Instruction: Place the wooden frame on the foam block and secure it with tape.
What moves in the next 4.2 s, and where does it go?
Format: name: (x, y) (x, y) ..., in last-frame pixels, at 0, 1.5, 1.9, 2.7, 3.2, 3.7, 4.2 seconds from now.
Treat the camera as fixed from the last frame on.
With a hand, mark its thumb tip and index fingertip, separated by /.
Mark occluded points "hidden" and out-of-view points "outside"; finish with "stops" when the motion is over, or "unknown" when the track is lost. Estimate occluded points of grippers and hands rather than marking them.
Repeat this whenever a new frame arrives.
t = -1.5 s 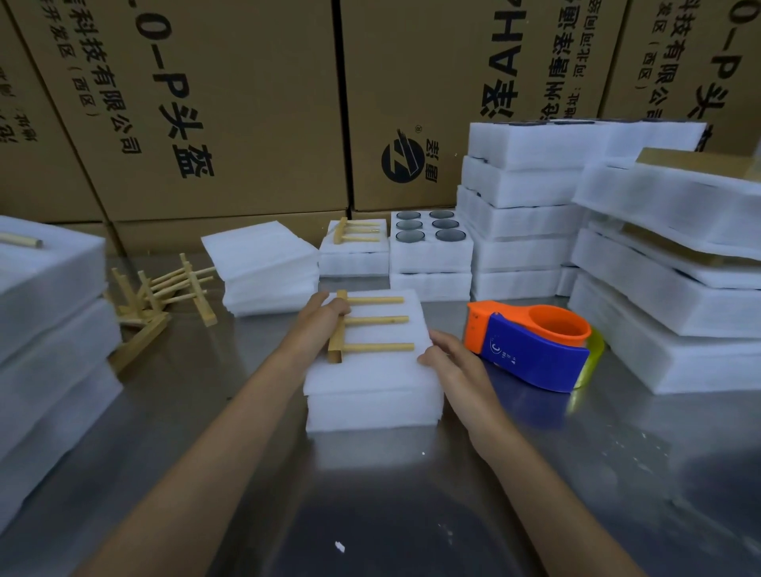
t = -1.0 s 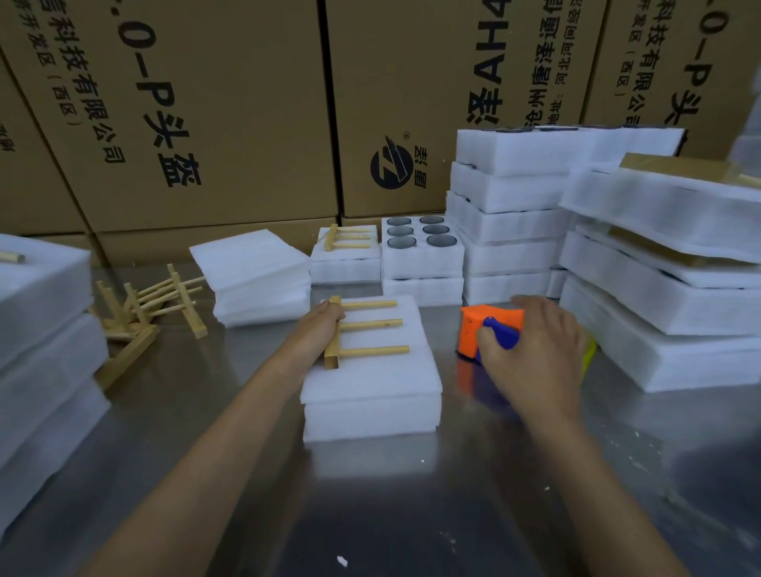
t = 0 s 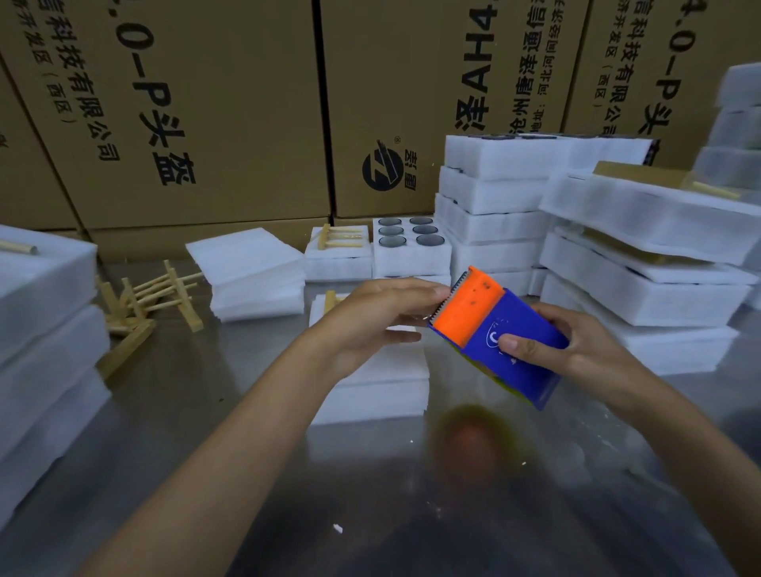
orange and blue tape dispenser: (499, 337) (536, 370) (549, 343) (503, 327) (503, 326) (513, 305) (535, 307)
left hand: (445, 293)/(455, 302) (389, 279)/(377, 288) (267, 258)/(252, 266) (291, 341)/(289, 361) (289, 322)/(263, 280) (408, 304)/(408, 301) (416, 305)/(421, 301)
right hand: (507, 345)/(497, 324) (499, 303)/(536, 359) (497, 293)/(554, 325) (454, 302)/(505, 300) (453, 304)/(501, 305) (458, 281)/(506, 290) (484, 277)/(524, 294)

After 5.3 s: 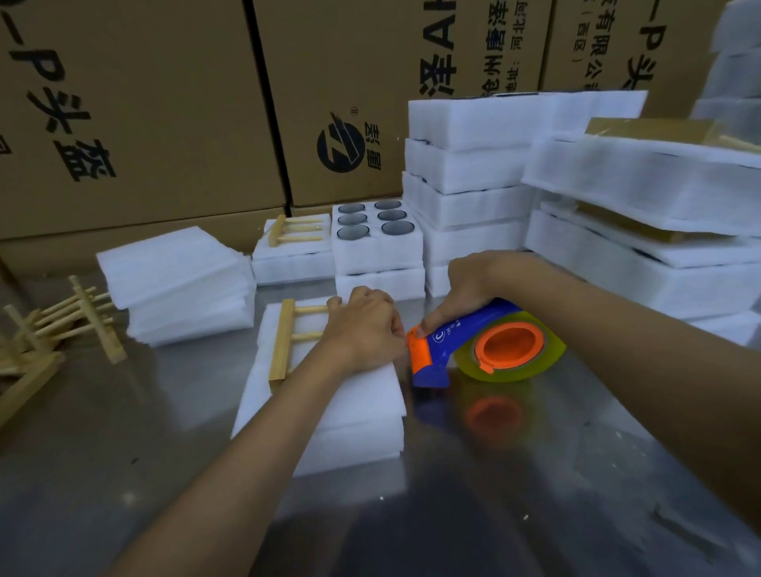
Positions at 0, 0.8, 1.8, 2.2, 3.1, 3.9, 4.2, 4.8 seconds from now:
orange and blue tape dispenser: (485, 341) (506, 340) (515, 347) stops
white foam block with cover: (326, 387) (326, 387) (323, 384) (317, 369) (343, 383) (270, 186) (285, 188) (298, 214)
wooden frame with three pegs: (306, 338) (306, 338) (310, 337) (301, 325) (332, 349) (256, 145) (281, 161) (295, 187)
left hand: (402, 329)/(402, 334) (398, 338)/(397, 338) (272, 348)/(292, 353) (261, 348)/(262, 320) (279, 344)/(273, 318) (250, 149)/(244, 178) (279, 156)/(274, 179) (271, 176)/(251, 199)
right hand: (414, 332)/(463, 307) (466, 345)/(518, 351) (364, 362)/(358, 347) (354, 364)/(362, 321) (367, 348)/(368, 341) (355, 317)/(341, 324) (357, 323)/(345, 334) (362, 321)/(348, 343)

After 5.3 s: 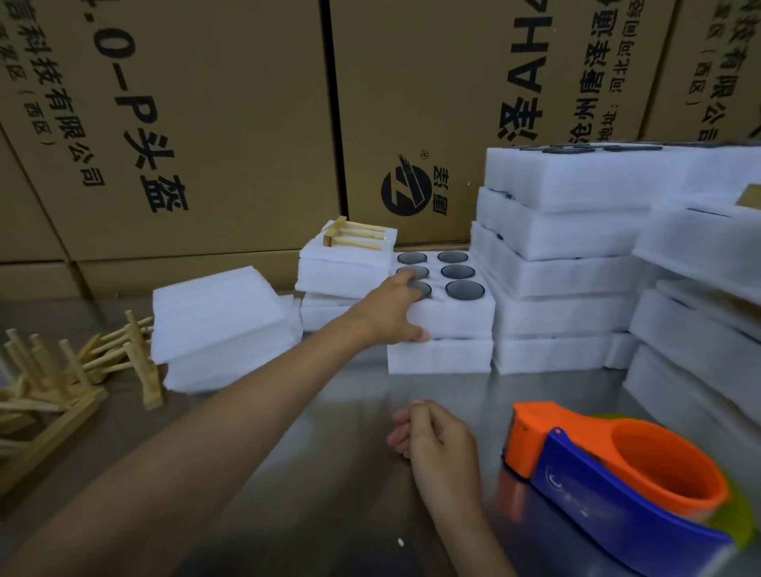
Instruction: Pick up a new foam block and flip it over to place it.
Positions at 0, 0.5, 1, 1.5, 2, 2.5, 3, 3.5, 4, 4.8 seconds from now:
foam block holding six cups: (441, 294) (443, 308) (397, 430) (359, 492) (357, 506) stops
thin white foam sheet: (219, 310) (219, 310) (219, 310) (219, 310) (224, 306) (238, 280) (353, 458) (352, 450) (357, 455) (357, 455)
wooden frame with three pegs: (131, 355) (131, 355) (131, 355) (131, 355) (131, 355) (131, 355) (131, 355) (131, 355) (126, 357) (104, 353)
left hand: (429, 335)/(427, 295) (416, 339)/(417, 293) (352, 540)/(356, 475) outside/(358, 505) (198, 343)/(213, 316) (197, 345)/(218, 316) (298, 571)/(314, 530) (185, 450)/(185, 409) (141, 369)/(149, 374) (84, 336)/(82, 315)
right hand: (417, 406)/(393, 426) (435, 393)/(406, 414) (440, 439)/(412, 407) (411, 489)/(403, 513) (406, 492)/(396, 489) (404, 499)/(395, 493) (461, 466)/(436, 458) (395, 503)/(400, 441) (394, 494)/(397, 437) (389, 496)/(395, 438)

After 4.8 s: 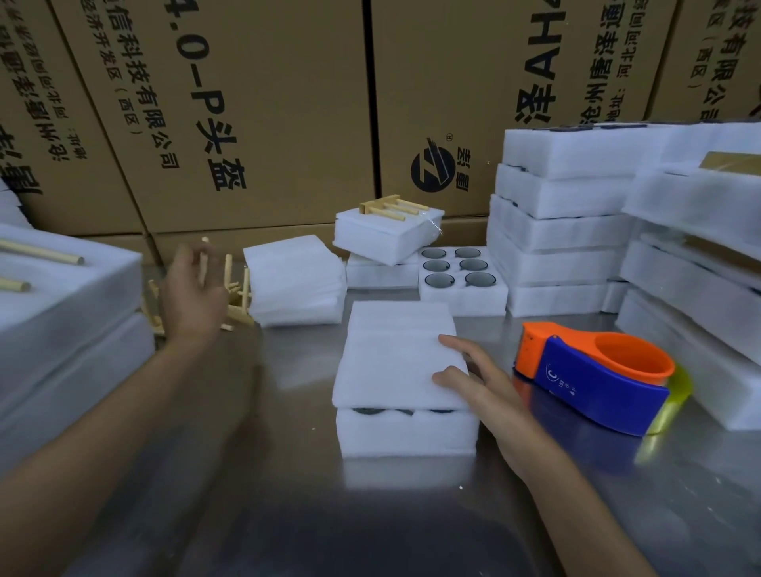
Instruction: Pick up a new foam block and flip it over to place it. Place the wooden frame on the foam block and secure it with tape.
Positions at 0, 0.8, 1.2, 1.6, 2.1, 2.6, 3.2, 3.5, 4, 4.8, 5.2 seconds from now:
orange and blue tape dispenser: (601, 376) (601, 376) (597, 371) (593, 364) (578, 337) (568, 348) (572, 364) (573, 379) (596, 402) hidden hidden
wooden frame with three pegs: (219, 285) (387, 340) (387, 342) (391, 339) stops
left hand: (212, 269)/(211, 254) (416, 310)/(411, 303) (375, 326)/(365, 314) (382, 331)/(392, 335) (434, 293)/(444, 278) (536, 283)/(535, 294) (540, 295)/(529, 309) (523, 296)/(513, 297) (409, 247)/(407, 250) (276, 303)/(270, 309) (311, 314)/(300, 315)
right hand: (433, 371)/(437, 334) (432, 385)/(438, 354) (564, 340)/(577, 320) (541, 363)/(598, 370) (575, 324)/(592, 347) (574, 337)/(577, 342) (608, 304)/(634, 376) (602, 306)/(627, 385) (595, 326)/(591, 384) unknown

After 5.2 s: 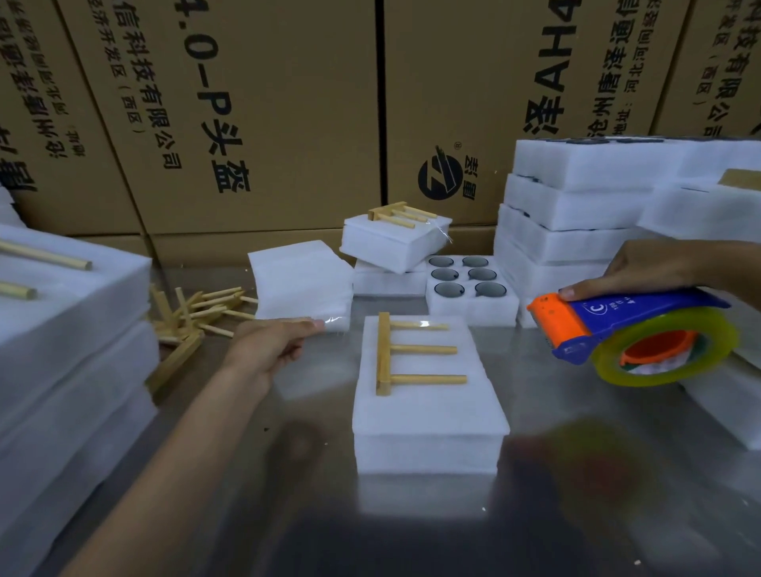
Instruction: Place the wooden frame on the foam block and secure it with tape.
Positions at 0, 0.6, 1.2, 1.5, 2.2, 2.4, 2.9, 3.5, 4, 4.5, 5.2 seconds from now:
orange and blue tape dispenser: hidden (607, 364) (598, 368) (600, 369) (600, 370) (603, 370) (584, 372) (573, 378) (573, 379) (602, 377) (613, 386)
left hand: (324, 324)/(312, 324) (352, 366)/(349, 366) (336, 357)/(313, 326) (478, 342)/(477, 307) (442, 354)/(412, 319) (451, 342)/(433, 311) (492, 354)/(477, 330) (488, 350)/(485, 352) (487, 344)/(486, 349) (488, 345)/(487, 355) (478, 328)/(472, 306)

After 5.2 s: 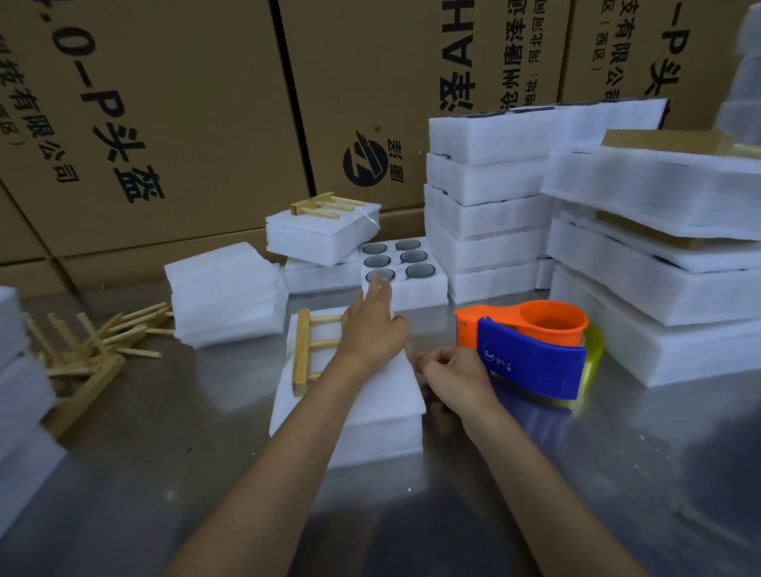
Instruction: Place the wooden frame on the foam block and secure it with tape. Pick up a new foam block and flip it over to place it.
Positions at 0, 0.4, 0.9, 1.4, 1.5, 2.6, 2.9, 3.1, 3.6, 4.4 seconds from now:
foam block holding six cups: (351, 396) (351, 396) (348, 398) (347, 371) (348, 374) (323, 169) (322, 193) stops
thin white foam sheet: (348, 369) (348, 369) (345, 368) (344, 348) (345, 349) (325, 143) (321, 172) stops
wooden frame with three pegs: (323, 346) (323, 346) (329, 345) (326, 326) (327, 326) (319, 126) (313, 161) stops
left hand: (401, 312)/(397, 290) (282, 323)/(270, 305) (297, 347)/(328, 354) (290, 328)/(313, 325) (292, 328)/(313, 326) (298, 143)/(295, 153) (286, 162)/(278, 180) (277, 163)/(251, 179) (360, 218)/(357, 189) (414, 292)/(394, 265)
right hand: (418, 354)/(421, 375) (404, 353)/(420, 370) (383, 360)/(395, 334) (385, 353)/(380, 320) (384, 352)/(381, 318) (383, 328)/(381, 334) (387, 323)/(383, 333) (388, 324)/(382, 336) (388, 326)/(381, 340) (387, 326)/(379, 341)

